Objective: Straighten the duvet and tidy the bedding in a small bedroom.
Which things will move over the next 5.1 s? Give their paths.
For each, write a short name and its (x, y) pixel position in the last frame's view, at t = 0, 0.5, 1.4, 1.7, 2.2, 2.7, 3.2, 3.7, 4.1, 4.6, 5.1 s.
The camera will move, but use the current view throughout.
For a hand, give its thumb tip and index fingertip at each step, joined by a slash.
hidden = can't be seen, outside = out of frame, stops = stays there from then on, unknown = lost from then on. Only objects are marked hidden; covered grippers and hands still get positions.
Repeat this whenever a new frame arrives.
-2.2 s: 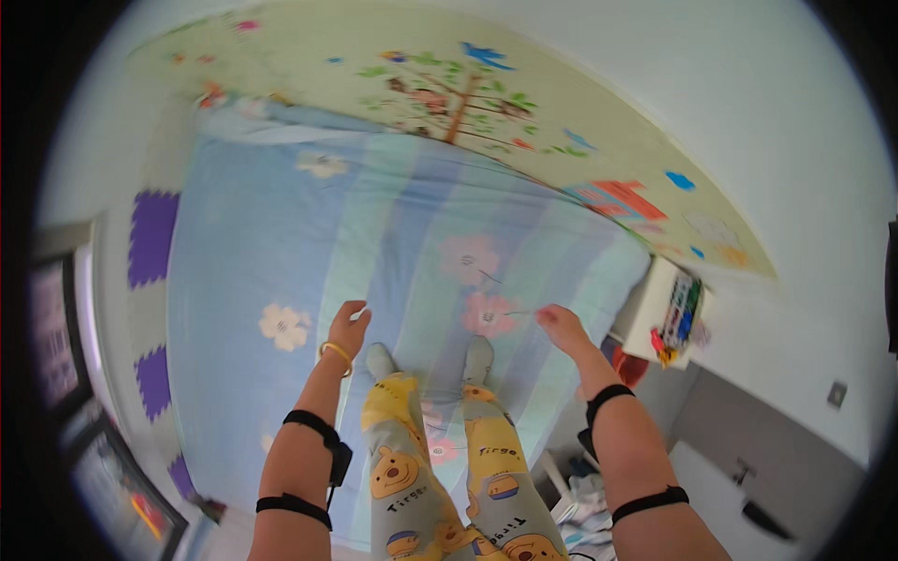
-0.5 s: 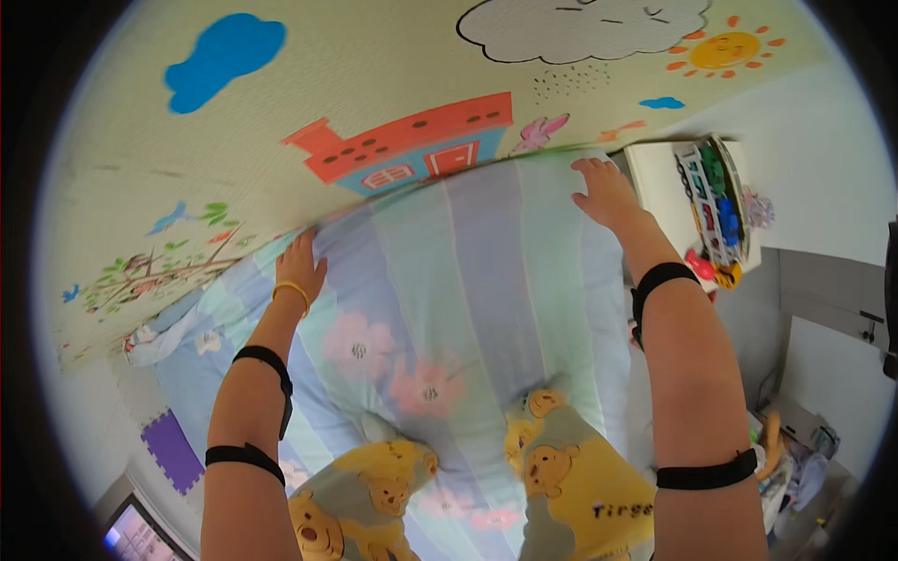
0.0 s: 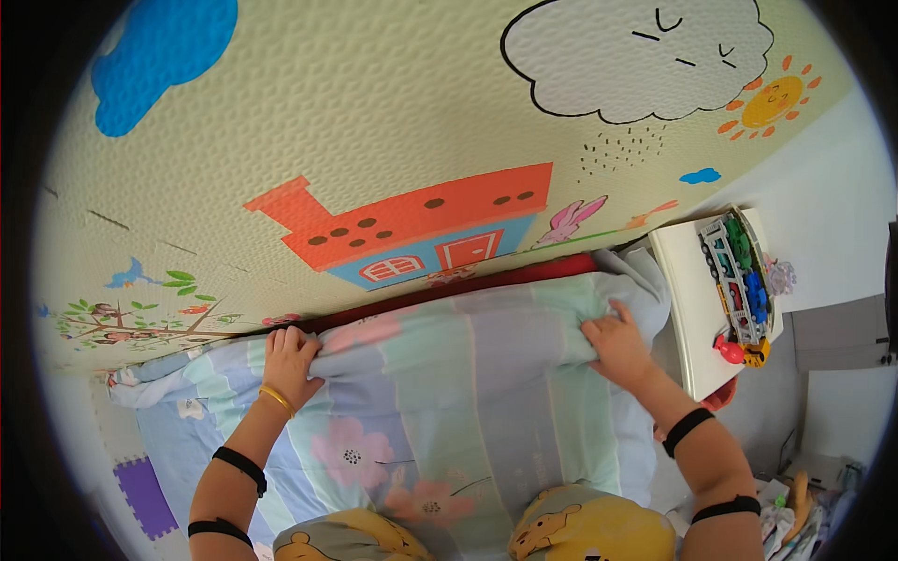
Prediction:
blue striped floral bed cover: (435, 393) (443, 417) (401, 423) (403, 439) (398, 454) (382, 470) (384, 506) (475, 500) (514, 464) (473, 489) (439, 495)
grey-blue quilt with white flowers: (147, 372) (147, 372) (147, 372) (187, 399) (193, 405) (234, 409) (267, 431) (385, 436) (444, 421) (394, 434) (381, 440)
wooden bed brush: (756, 259) (756, 259) (756, 259) (756, 259) (756, 259) (756, 259) (756, 259) (756, 259) (756, 259) (755, 260) (787, 273)
left hand: (319, 381)/(315, 344) (337, 443)/(333, 398) (356, 401)/(375, 419) (356, 396)/(379, 409) (350, 448)/(364, 436) (370, 443)/(357, 416) (358, 478)/(364, 451) (352, 474)/(345, 452) (332, 458)/(327, 426) (313, 461)/(314, 431) (334, 468)/(335, 437)
right hand: (593, 358)/(589, 332) (599, 357)/(614, 342) (568, 258)/(561, 232) (563, 291)/(559, 275) (519, 358)/(513, 321) (487, 456)/(484, 409) (412, 457)/(429, 444) (571, 364)/(573, 352) (752, 362)/(751, 363) (757, 300)/(762, 291) (799, 328)/(800, 319)

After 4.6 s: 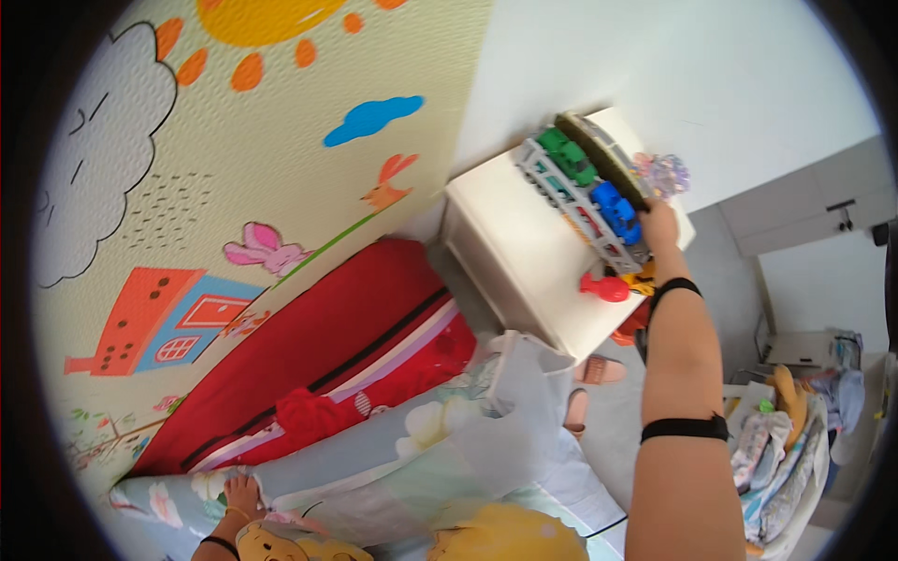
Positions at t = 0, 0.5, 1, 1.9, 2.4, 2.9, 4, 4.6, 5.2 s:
blue striped floral bed cover: (421, 491) (390, 506) (355, 517) outside outside outside outside (402, 515) (383, 487)
grey-blue quilt with white flowers: (330, 463) (311, 474) (238, 483) (207, 523) (204, 529) (230, 520) (284, 514) (324, 485) (340, 446)
wooden bed brush: (615, 168) (591, 181) (364, 450) (164, 498) (258, 385) (185, 460) (364, 350) (398, 379) (684, 227)
left hand: (262, 510)/(251, 484) (272, 512)/(260, 485) (287, 505)/(272, 477) (297, 522)/(267, 492) (295, 529)/(268, 504) (294, 529)/(268, 506) (295, 539)/(272, 519) (275, 523)/(265, 508) (265, 516)/(246, 479)
right hand: (638, 213)/(642, 199) (669, 247)/(668, 233) (486, 462)/(487, 423) (187, 492)/(194, 482) (335, 388)/(348, 382) (226, 443)/(231, 428) (470, 391)/(482, 382) (501, 419)/(515, 424) (684, 315)/(669, 330)

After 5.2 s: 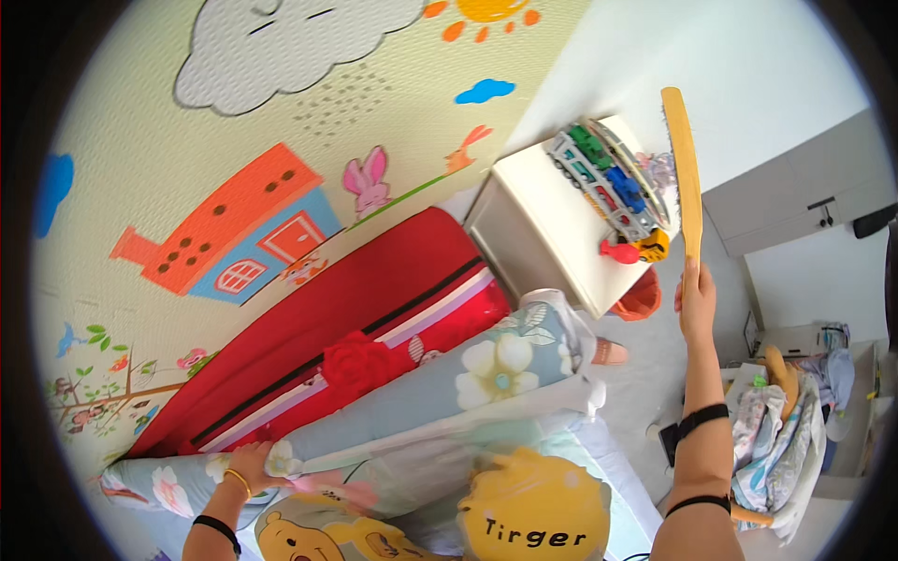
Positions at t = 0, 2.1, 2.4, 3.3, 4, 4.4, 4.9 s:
blue striped floral bed cover: (400, 470) (401, 463) (404, 445) (300, 424) (246, 537) (239, 538) (221, 543)
wooden bed brush: (686, 182) (630, 201) (630, 201) hidden hidden hidden hidden
left hand: (291, 488)/(272, 448) (271, 497)/(290, 487) (253, 492)/(271, 482) (237, 437)/(233, 420) (273, 521)/(271, 525) (255, 493)/(243, 493) (257, 486)/(242, 484)
right hand: (690, 261)/(679, 278) (570, 411)/(574, 393) (538, 400)/(545, 382) (436, 217)/(443, 210) (149, 446)/(139, 432) (147, 439)/(139, 435) (128, 424)/(122, 426)

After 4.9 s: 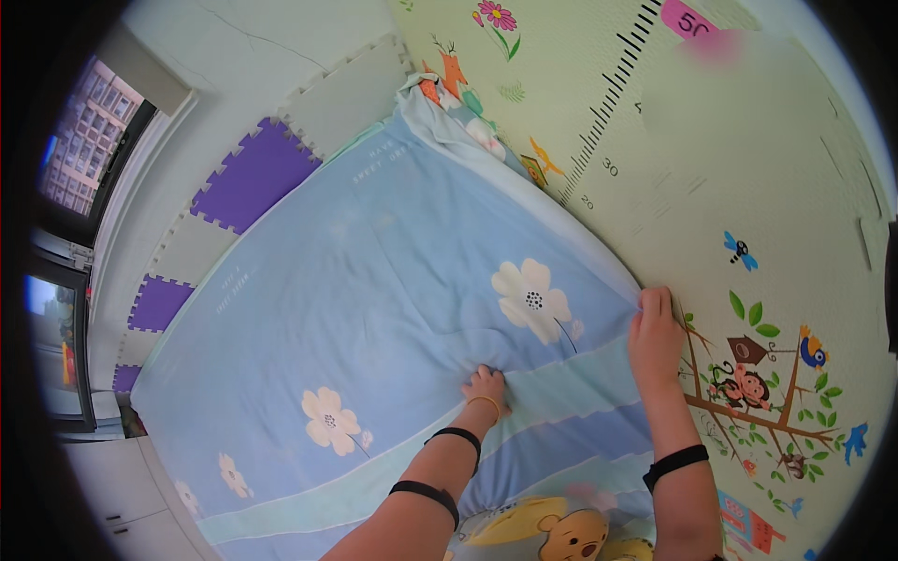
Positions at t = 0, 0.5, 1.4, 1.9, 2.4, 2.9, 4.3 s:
blue striped floral bed cover: (400, 337) (413, 333) (376, 367) (376, 347) (363, 344) (381, 353) (412, 303)
left hand: (508, 413)/(495, 377) (509, 413)/(496, 377) (499, 395)/(489, 363) (519, 338)/(515, 309) (447, 338)/(412, 323) (460, 346)/(417, 328) (402, 163)/(407, 154)
right hand: (641, 314)/(643, 302) (618, 341)/(633, 320) (602, 250)/(593, 237) (568, 254)/(564, 235) (526, 220)/(514, 184) (486, 252)/(494, 227) (487, 232)/(508, 217)

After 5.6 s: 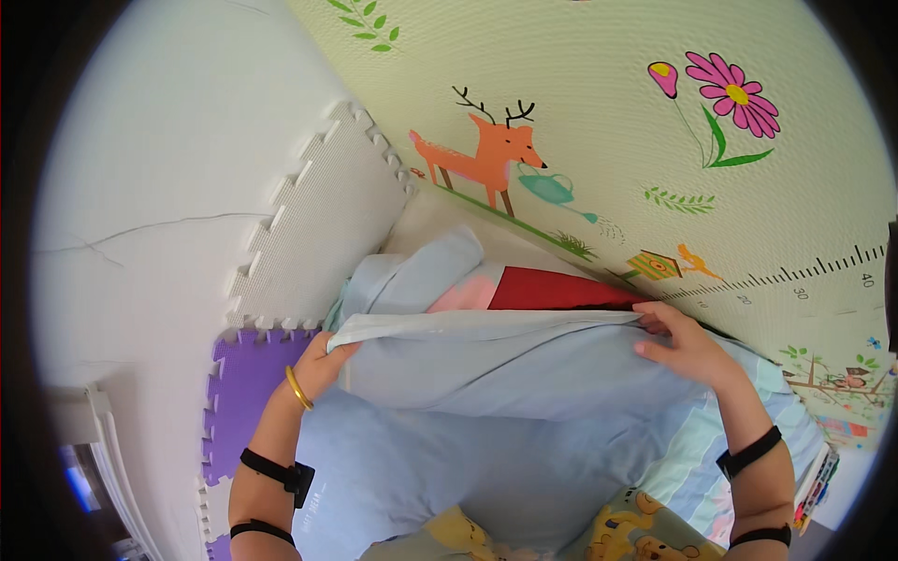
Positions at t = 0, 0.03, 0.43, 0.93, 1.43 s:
blue striped floral bed cover: (505, 400) (503, 402) (490, 418) (494, 422) (503, 431)
left hand: (361, 343)/(369, 344) (359, 344)/(367, 345) (381, 382)/(388, 368) (497, 305)/(485, 259) (470, 366)/(481, 346)
right hand: (639, 329)/(632, 296) (636, 339)/(632, 301) (511, 373)/(513, 335) (506, 360)/(507, 345) (510, 345)/(499, 327)

